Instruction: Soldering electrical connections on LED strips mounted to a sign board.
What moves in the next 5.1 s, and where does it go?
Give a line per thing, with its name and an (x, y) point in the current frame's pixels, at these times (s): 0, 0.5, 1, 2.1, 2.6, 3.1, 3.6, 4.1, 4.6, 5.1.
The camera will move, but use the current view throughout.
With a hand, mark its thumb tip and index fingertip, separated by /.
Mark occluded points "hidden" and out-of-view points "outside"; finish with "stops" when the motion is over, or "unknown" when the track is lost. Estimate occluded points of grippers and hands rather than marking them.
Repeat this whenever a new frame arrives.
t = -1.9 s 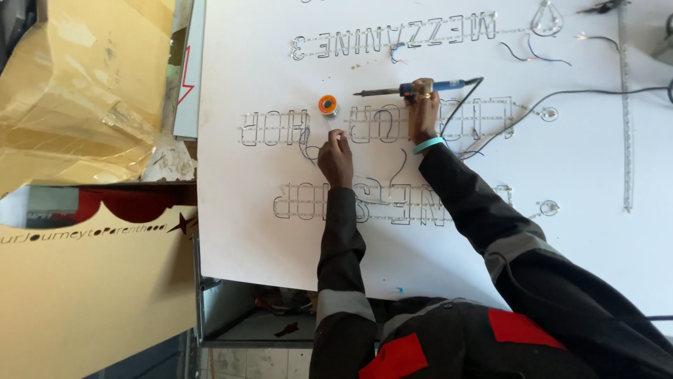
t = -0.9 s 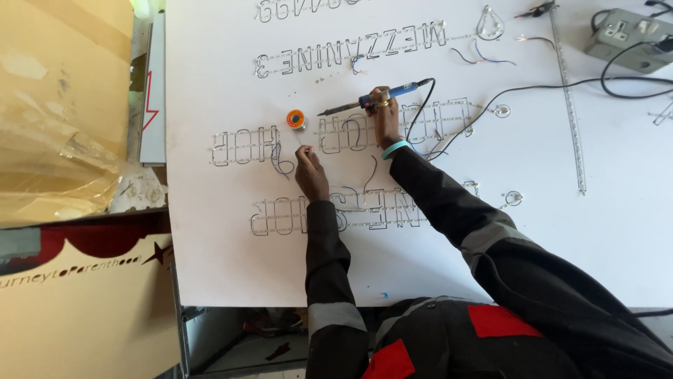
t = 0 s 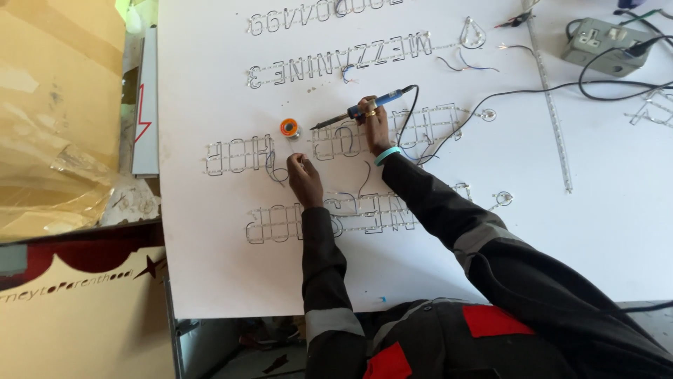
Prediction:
blue-handled soldering iron: (360, 108) (355, 113) (345, 116) (346, 117) (345, 118) (347, 119) stops
right hand: (365, 98)/(359, 104) (345, 107)/(346, 116) (330, 115)/(335, 124) (331, 114)/(335, 124) (331, 116)/(335, 128) (333, 116)/(339, 126) stops

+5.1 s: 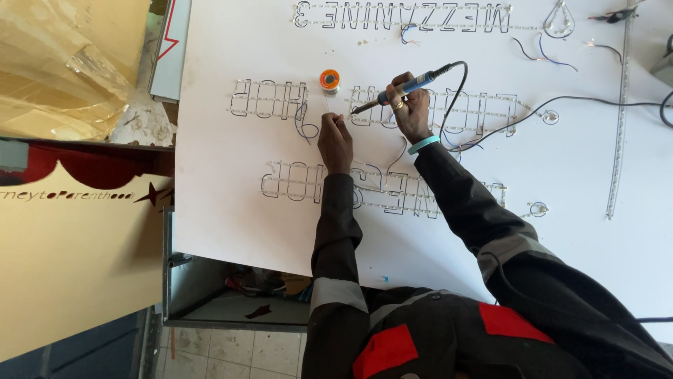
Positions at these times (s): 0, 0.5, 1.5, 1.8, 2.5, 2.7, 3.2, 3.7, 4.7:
blue-handled soldering iron: (399, 91) (396, 90) (393, 91) (393, 92) (395, 89) (394, 91) (393, 90) (395, 90) (507, 117)
left hand: (340, 115)/(337, 116) (341, 115)/(338, 116) (341, 116)/(338, 116) (341, 116)/(339, 116) (340, 116)/(337, 116) (341, 116)/(338, 116) (342, 115)/(339, 116) (341, 115)/(339, 116) (403, 139)/(393, 137)
right hand: (386, 84)/(385, 96) (383, 83)/(383, 93) (380, 84)/(380, 93) (379, 84)/(379, 96) (383, 82)/(382, 95) (382, 84)/(382, 96) (380, 85)/(379, 95) (381, 85)/(380, 97) (521, 105)/(512, 109)

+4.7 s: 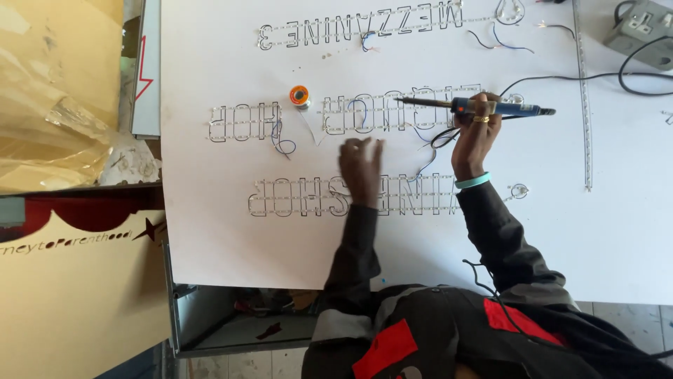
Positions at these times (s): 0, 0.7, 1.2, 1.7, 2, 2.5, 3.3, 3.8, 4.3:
blue-handled soldering iron: (473, 106) (414, 111) (396, 127) (375, 134) (365, 127) (370, 122) (396, 110) stops
short black wire: (383, 156) (383, 137) (379, 148) (364, 158) (353, 152) (353, 152) (339, 144) stops
left hand: (381, 141)/(372, 140) (382, 145)/(382, 144) (378, 152)/(384, 147) (365, 157)/(361, 160) (357, 148)/(350, 150) (353, 153)/(351, 152) (340, 147)/(339, 143) stops
right hand: (484, 93)/(478, 98) (407, 125)/(411, 118) (383, 147)/(390, 131) (368, 149)/(372, 143) (356, 141)/(359, 135) (362, 135)/(366, 127) (400, 100)/(396, 104) stops

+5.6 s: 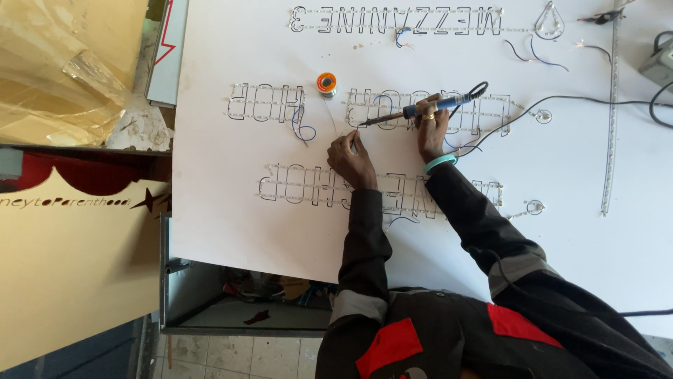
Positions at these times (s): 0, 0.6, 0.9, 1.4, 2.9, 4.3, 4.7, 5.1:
blue-handled soldering iron: (416, 109) (419, 109) (415, 109) (417, 108) (396, 102) (399, 99) (395, 97) (382, 77)
short black wire: (354, 134) (354, 134) (354, 133) (356, 143) (339, 126) stops
left hand: (356, 135)/(355, 133) (356, 134)/(354, 132) (356, 134)/(355, 132) (356, 144)/(355, 141) (341, 127)/(339, 124) stops
right hand: (422, 102)/(419, 107) (427, 100)/(421, 106) (423, 99)/(419, 106) (426, 100)/(420, 105) (396, 91)/(394, 96) (405, 87)/(399, 94) (396, 84)/(394, 90) (372, 70)/(379, 82)

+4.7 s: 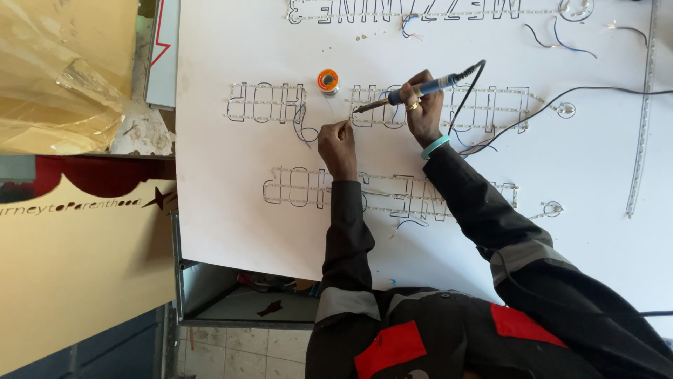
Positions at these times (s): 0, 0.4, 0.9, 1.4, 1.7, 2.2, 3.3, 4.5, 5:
blue-handled soldering iron: (405, 94) (391, 76) (388, 79) (407, 84) (464, 86) (572, 91) (434, 151) (405, 173) (412, 146)
short black wire: (347, 123) (347, 123) (346, 123) (347, 122) (346, 123) (353, 123) (338, 137) stops
short blue wire: (478, 146) (478, 146) (478, 146) (478, 146) (478, 146) (478, 146) (407, 169) (395, 192) (381, 175)
left hand: (348, 124)/(346, 122) (349, 123)/(346, 119) (348, 123)/(347, 119) (348, 124)/(347, 119) (348, 125)/(347, 121) (359, 126)/(360, 118) (396, 164)/(400, 162) (399, 188)/(393, 191) (386, 169)/(386, 168)
right hand: (405, 81)/(403, 86) (379, 69)/(387, 79) (375, 73)/(384, 81) (406, 73)/(404, 86) (483, 71)/(470, 80) (606, 76)/(579, 93) (416, 173)/(423, 166) (409, 200)/(406, 201) (406, 164)/(407, 159)

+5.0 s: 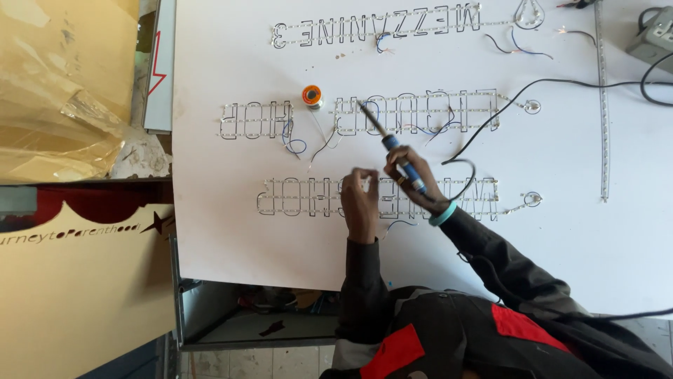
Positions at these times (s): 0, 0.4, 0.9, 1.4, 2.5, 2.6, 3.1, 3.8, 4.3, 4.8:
blue-handled soldering iron: (394, 148) (416, 124) stops
silver solder wire on orange spool: (320, 126) (319, 126) (328, 125) (333, 139) stops
short blue wire: (369, 179) (338, 151) (346, 148) (344, 161) (353, 155) stops
left hand: (373, 172)/(372, 172) (338, 147)/(332, 140) (349, 148)/(352, 143) (346, 165)/(346, 159) (354, 160)/(353, 159) stops
right hand: (390, 166)/(391, 161) (427, 123)/(418, 115) (429, 127)/(418, 119) (431, 113)/(415, 119) stops

